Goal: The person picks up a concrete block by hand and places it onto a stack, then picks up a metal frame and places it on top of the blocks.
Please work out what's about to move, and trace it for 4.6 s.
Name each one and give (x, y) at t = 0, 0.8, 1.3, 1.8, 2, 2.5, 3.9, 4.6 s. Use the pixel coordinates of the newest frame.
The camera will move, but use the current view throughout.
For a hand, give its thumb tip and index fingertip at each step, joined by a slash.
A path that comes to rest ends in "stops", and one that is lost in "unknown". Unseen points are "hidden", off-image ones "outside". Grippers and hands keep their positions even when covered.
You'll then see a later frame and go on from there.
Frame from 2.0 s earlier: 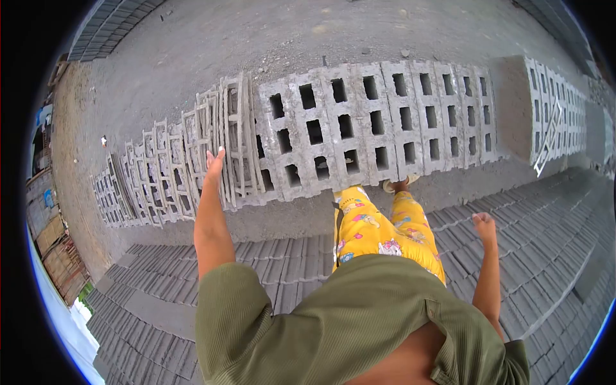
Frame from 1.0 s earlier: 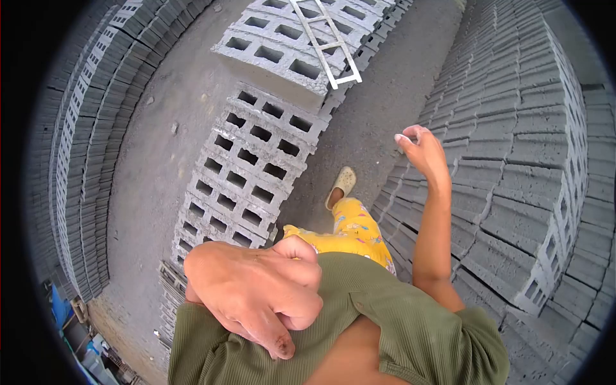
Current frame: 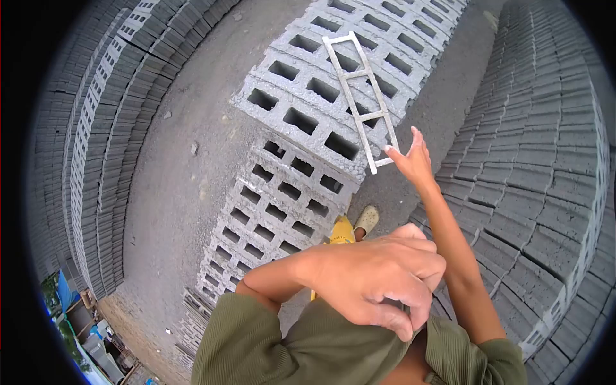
ladder-shaped metal frame: (362, 97) (372, 52) (381, 57) stops
gray three-hole concrete block: (299, 122) (299, 122) (296, 127) (282, 121) (295, 132) (278, 122) (291, 141) (291, 183)
gray three-hole concrete block: (322, 90) (322, 90) (320, 92) (308, 90) (321, 102) (305, 92) (321, 101) (321, 101)
left hand: (407, 336)/(412, 327) (375, 166)/(354, 149) (365, 163)/(356, 159) (343, 162)/(338, 159) (354, 168)/(347, 166) (341, 169)/(335, 166) (272, 133)/(256, 116) (274, 174)/(265, 168)
right hand: (388, 149)/(416, 127) (402, 95)/(421, 66) (379, 127)/(375, 123) (371, 133)/(365, 126) (373, 141)/(369, 138) (370, 133)/(365, 130) (332, 181)/(349, 185) (341, 218)/(350, 231)

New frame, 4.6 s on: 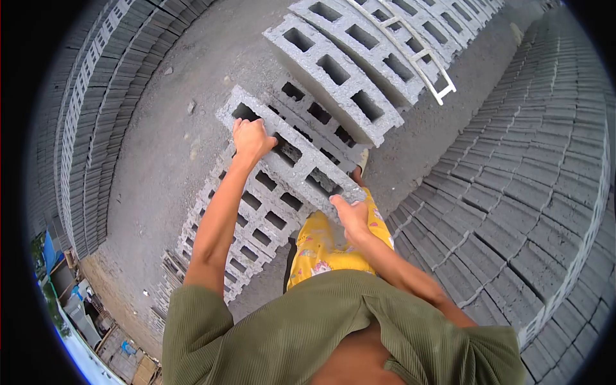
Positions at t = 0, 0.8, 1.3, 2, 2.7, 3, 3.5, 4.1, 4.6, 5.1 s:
ladder-shaped metal frame: (404, 40) (402, 39) (410, 34) (391, 207) (349, 228) (337, 221) (343, 208) (363, 209) (424, 213) (424, 175)
gray three-hole concrete block: (287, 152) (286, 169) (283, 166) (281, 161) (281, 177) (266, 180) (262, 177) (271, 175) (272, 171) (273, 176)
left hand: (271, 140)/(262, 132) (358, 220)/(338, 208) (353, 221)/(333, 208) (359, 216)/(339, 210) (332, 231)/(325, 216) (309, 240)/(309, 222) (299, 241)/(300, 220) (316, 237)/(307, 226) (336, 236)/(318, 225) (398, 143)/(380, 121)
right hand: (334, 196)/(341, 210) (440, 105)/(452, 72) (440, 107)/(445, 83) (374, 276)/(394, 253) (358, 272)/(354, 253) (350, 279)/(349, 255) (342, 275)/(340, 250) (359, 278)/(366, 252) (415, 267)/(414, 246) (416, 246)/(430, 222)

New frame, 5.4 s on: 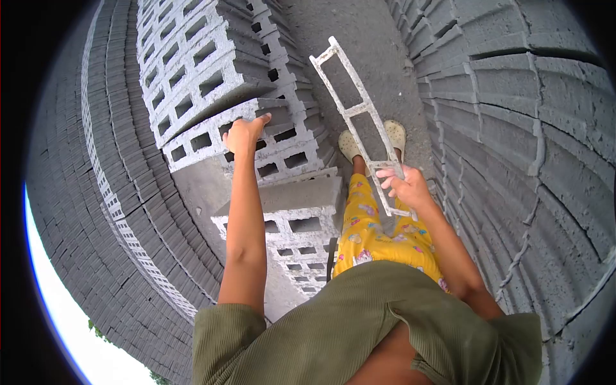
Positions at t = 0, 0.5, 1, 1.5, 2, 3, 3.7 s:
ladder-shaped metal frame: (364, 130) (400, 142) (389, 134) (354, 141) (346, 126) (343, 118) (372, 103)
gray three-hole concrete block: (214, 137) (242, 158) (247, 150) (249, 150) (248, 153) (248, 160) (245, 148)
left hand: (268, 118)/(248, 130) (308, 167)/(288, 171) (318, 143)/(297, 151) (276, 165)/(272, 160) unknown
right hand: (389, 179)/(381, 174) (419, 190)/(415, 188) (406, 160)/(409, 166) (381, 171)/(385, 176) (375, 168)/(375, 173) (371, 153)/(372, 159) (398, 141)/(401, 149)

